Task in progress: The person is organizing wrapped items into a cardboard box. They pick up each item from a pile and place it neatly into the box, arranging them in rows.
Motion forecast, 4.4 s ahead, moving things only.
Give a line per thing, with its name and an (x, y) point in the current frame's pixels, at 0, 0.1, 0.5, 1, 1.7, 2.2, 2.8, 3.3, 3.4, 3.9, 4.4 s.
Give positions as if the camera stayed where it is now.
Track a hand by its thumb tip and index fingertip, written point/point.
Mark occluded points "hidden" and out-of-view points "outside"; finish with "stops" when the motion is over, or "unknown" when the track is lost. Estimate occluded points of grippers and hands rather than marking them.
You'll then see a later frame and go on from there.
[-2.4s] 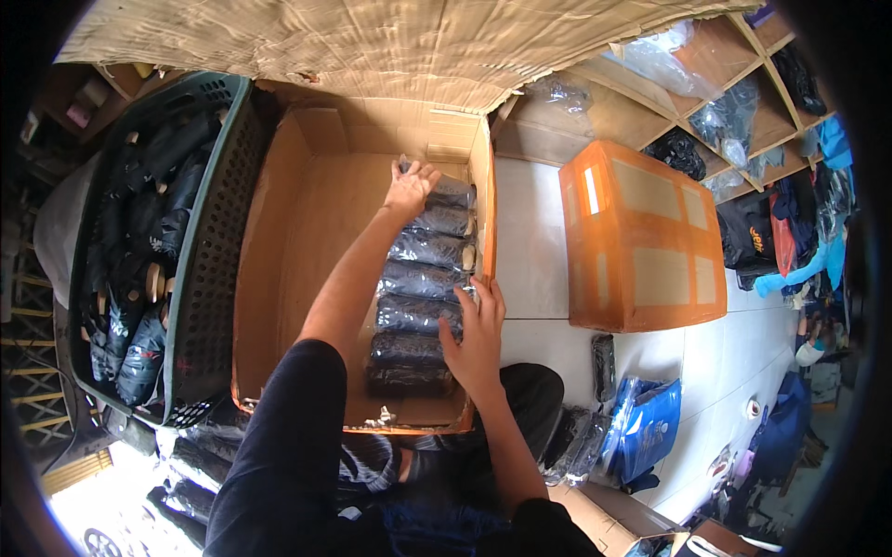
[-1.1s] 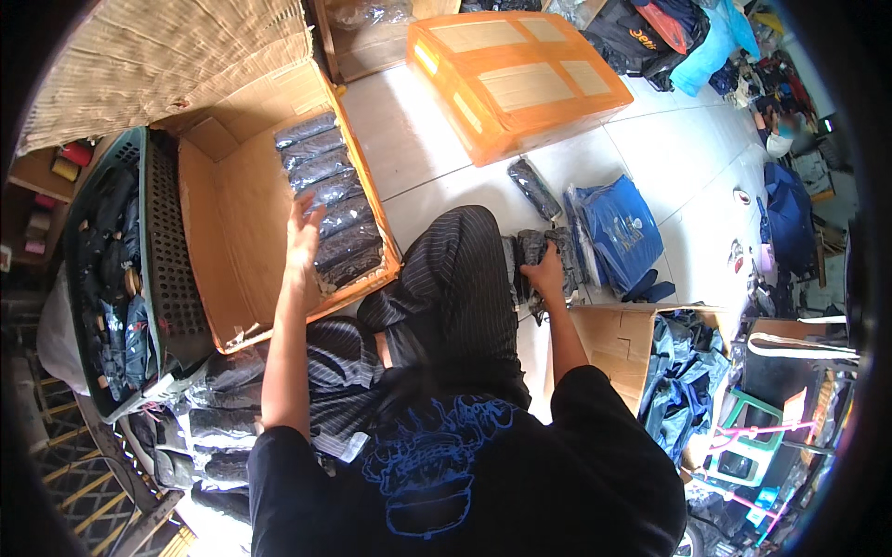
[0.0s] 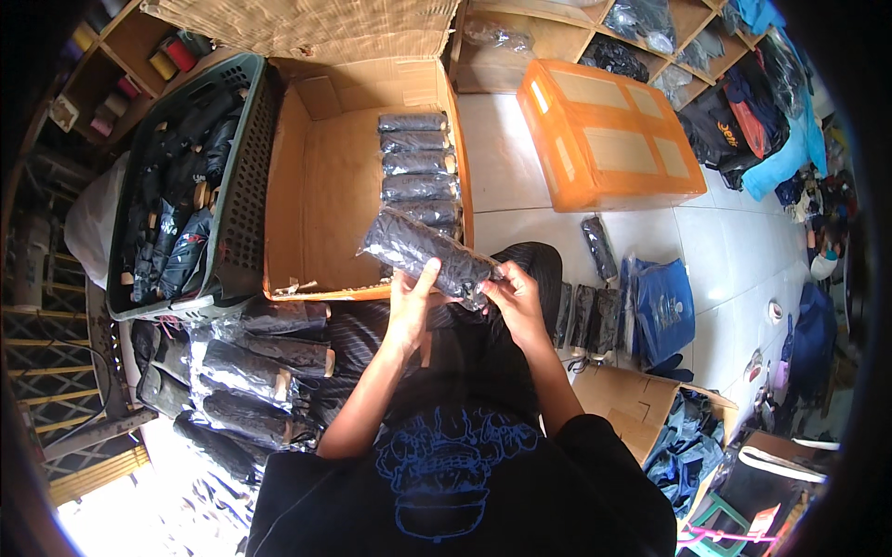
black umbrella in plastic sleeve: (429, 258) (425, 251) (399, 206) (397, 124) (416, 106) (409, 109) stops
black umbrella in plastic sleeve: (608, 320) (608, 320) (608, 320) (608, 320) (608, 320) (608, 320) (601, 315) (532, 264) (475, 262) (355, 258) (355, 276)
left hand: (435, 260)/(430, 252) (431, 254)/(429, 249) (382, 217)/(305, 200) (365, 154)/(365, 121) (402, 114)/(397, 101) (405, 140)/(399, 122) (421, 209)/(422, 189) (467, 307)/(485, 258) (451, 298)/(478, 237) (333, 279)/(343, 236) (337, 294)/(350, 262)
right hand: (480, 287)/(481, 276) (482, 276)/(483, 261) (442, 220)/(448, 198) (430, 150)/(441, 133) (431, 186)/(427, 166) (472, 183)/(470, 175) (586, 335)/(615, 327) (537, 294)/(554, 249) (485, 282)/(494, 227) (362, 254)/(359, 235) (386, 267)/(378, 265)

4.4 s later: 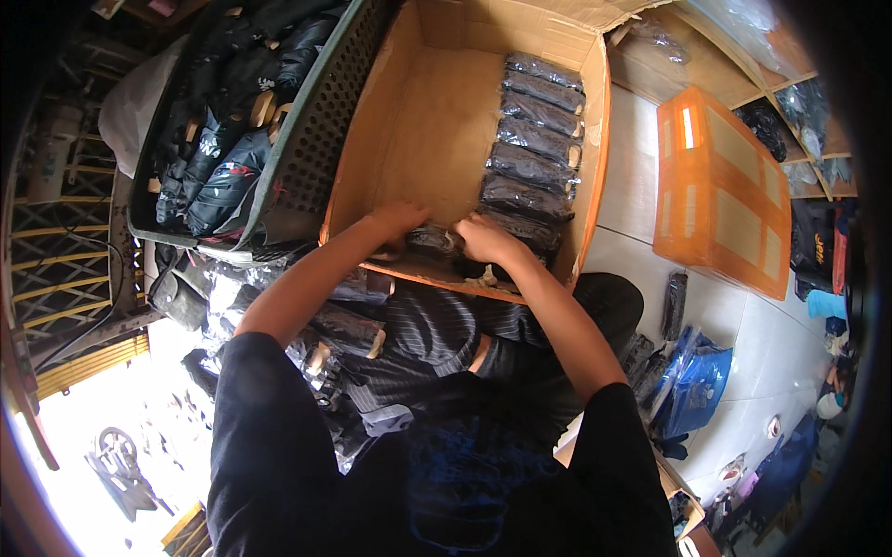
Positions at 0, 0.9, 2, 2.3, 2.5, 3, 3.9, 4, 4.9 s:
black umbrella in plastic sleeve: hidden (643, 356) (533, 234) (429, 197) (423, 198) (433, 210) stops
black umbrella in plastic sleeve: hidden hidden hidden hidden hidden hidden (656, 342) (662, 329) (428, 174)
left hand: (400, 248)/(426, 218) (405, 218)/(411, 214) (484, 249)/(520, 189) (414, 210)/(421, 173) (404, 208)/(414, 177) (434, 204)/(437, 177) (441, 176)/(442, 165) (479, 205)/(480, 187) (461, 281)/(455, 267)
right hand: (466, 240)/(457, 233) (623, 363)/(644, 364) (536, 269)/(553, 210) (443, 216)/(451, 171) (433, 218)/(441, 176) (522, 217)/(527, 197) (656, 337)/(660, 343) (668, 323)/(667, 323) (438, 192)/(435, 163)

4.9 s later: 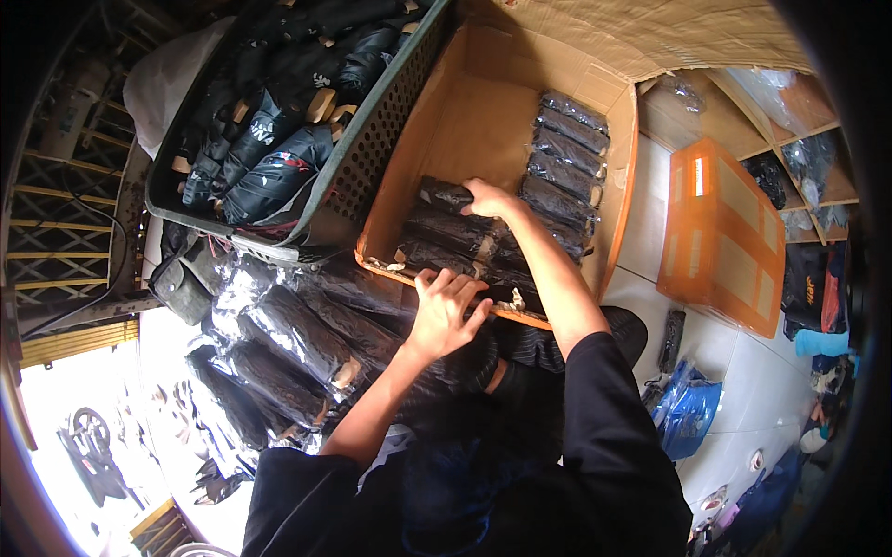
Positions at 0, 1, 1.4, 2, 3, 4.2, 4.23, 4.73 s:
black umbrella in plastic sleeve: hidden (672, 333) (663, 327) (659, 267) (468, 177) stops
black umbrella in plastic sleeve with yellow sticker: hidden hidden hidden hidden hidden (643, 405) (642, 405) (646, 376)
left hand: (487, 303)/(482, 290) (473, 288)/(472, 283) (482, 219)/(481, 210) (475, 225)/(487, 205) (463, 199)/(450, 166) (477, 203)/(483, 175) (475, 204)/(482, 177) (479, 224)/(478, 206)
right hand: (460, 215)/(458, 187) (661, 351)/(675, 349) (647, 342)/(662, 347) (651, 309)/(674, 285) (492, 192)/(491, 164) (618, 416)/(639, 416) (617, 415)/(639, 417) (633, 379)/(643, 385)

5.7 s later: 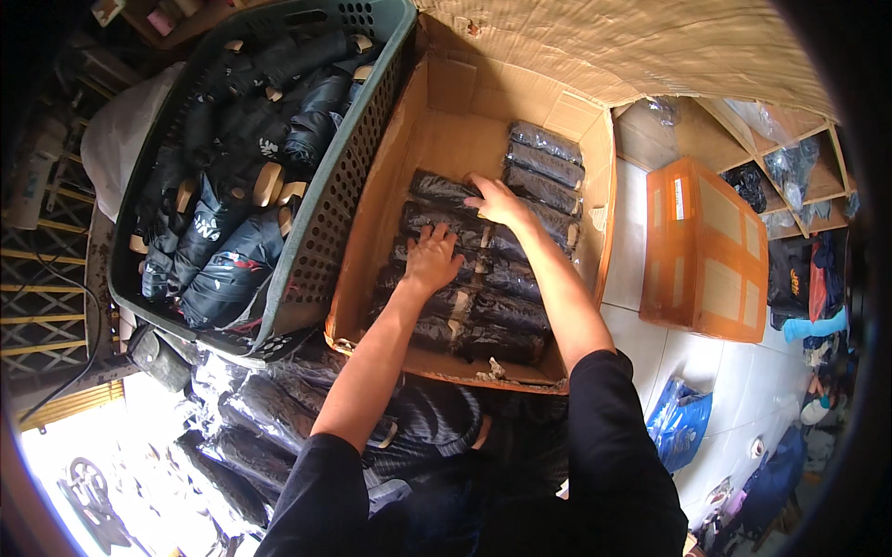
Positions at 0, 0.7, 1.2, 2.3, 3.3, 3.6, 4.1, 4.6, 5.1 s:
black umbrella in plastic sleeve: hidden hidden (340, 376) (397, 417) (428, 400) (481, 301) (450, 160) (447, 167) (461, 172)
left hand: (458, 260)/(451, 238) (462, 246)/(457, 228) (362, 429)/(352, 416) (391, 440)/(382, 410) (468, 430)/(440, 398) (494, 375)/(469, 345) (468, 342)/(449, 335) stops
right hand: (466, 201)/(468, 179) (480, 242)/(476, 206) (387, 386)/(369, 356) (443, 445)/(455, 432) (483, 449)/(495, 386) (484, 324)/(502, 289) (467, 172)/(470, 144) (468, 178)/(452, 150) (462, 207)/(446, 176)

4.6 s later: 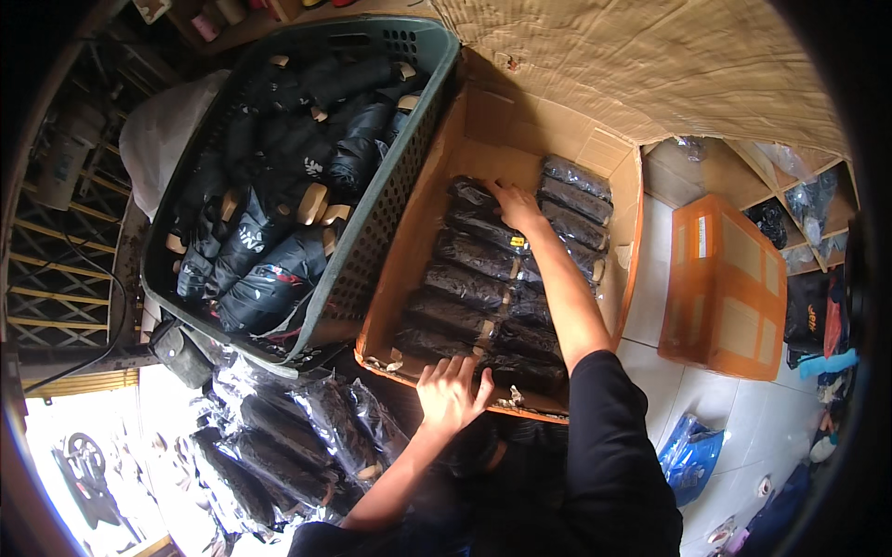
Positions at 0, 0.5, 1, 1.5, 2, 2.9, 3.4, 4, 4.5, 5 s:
black umbrella in plastic sleeve: (379, 422) (379, 422) (386, 420) (425, 445) (434, 432) (487, 311) (498, 315) (502, 184) (491, 177) (494, 174)
black umbrella in plastic sleeve: (339, 429) (339, 429) (336, 427) (358, 424) (380, 410) stops
left hand: (488, 370)/(476, 363) (488, 370)/(477, 364) (360, 432)/(361, 422) (379, 440)/(360, 412) (447, 440)/(454, 423) (497, 324)/(511, 319) (517, 332)/(517, 326) (483, 351)/(471, 343) (484, 354)/(471, 347) (482, 343)/(471, 341)
right hand: (501, 210)/(486, 181) (494, 239)/(480, 207) (406, 454)/(419, 427) (456, 465)/(447, 441) (453, 484)/(475, 438) (501, 358)/(526, 302) (499, 324)/(527, 309) (517, 205)/(527, 177) (514, 185)/(504, 165) (509, 217)/(506, 189)

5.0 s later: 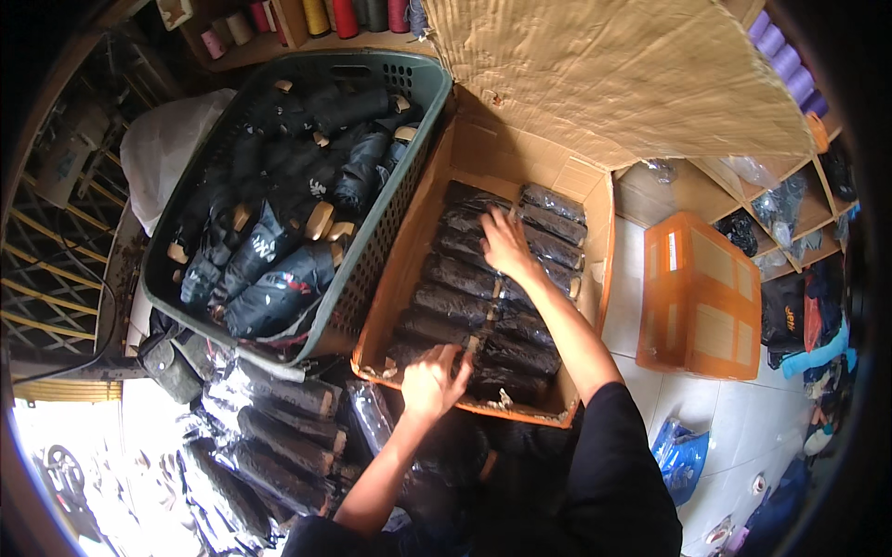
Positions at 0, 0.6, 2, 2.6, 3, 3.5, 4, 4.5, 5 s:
black umbrella in plastic sleeve: (372, 416) (373, 415) (472, 274) (473, 176) (478, 177) (482, 177) (487, 183) stops
left hand: (468, 353)/(457, 352) (393, 437)/(353, 409) (458, 358)/(447, 327) (462, 368)/(445, 350) (459, 370)/(443, 355) (457, 368)/(441, 356) (457, 364)/(443, 355) (439, 377)/(432, 365) (279, 471)/(270, 450)
right hand: (489, 239)/(486, 213) (414, 443)/(413, 427) (490, 299)/(510, 270) (487, 188)/(486, 168) (484, 186)/(477, 167) (488, 191)/(489, 167) (483, 204)/(488, 182) (456, 349)/(455, 331) (324, 452)/(318, 426)

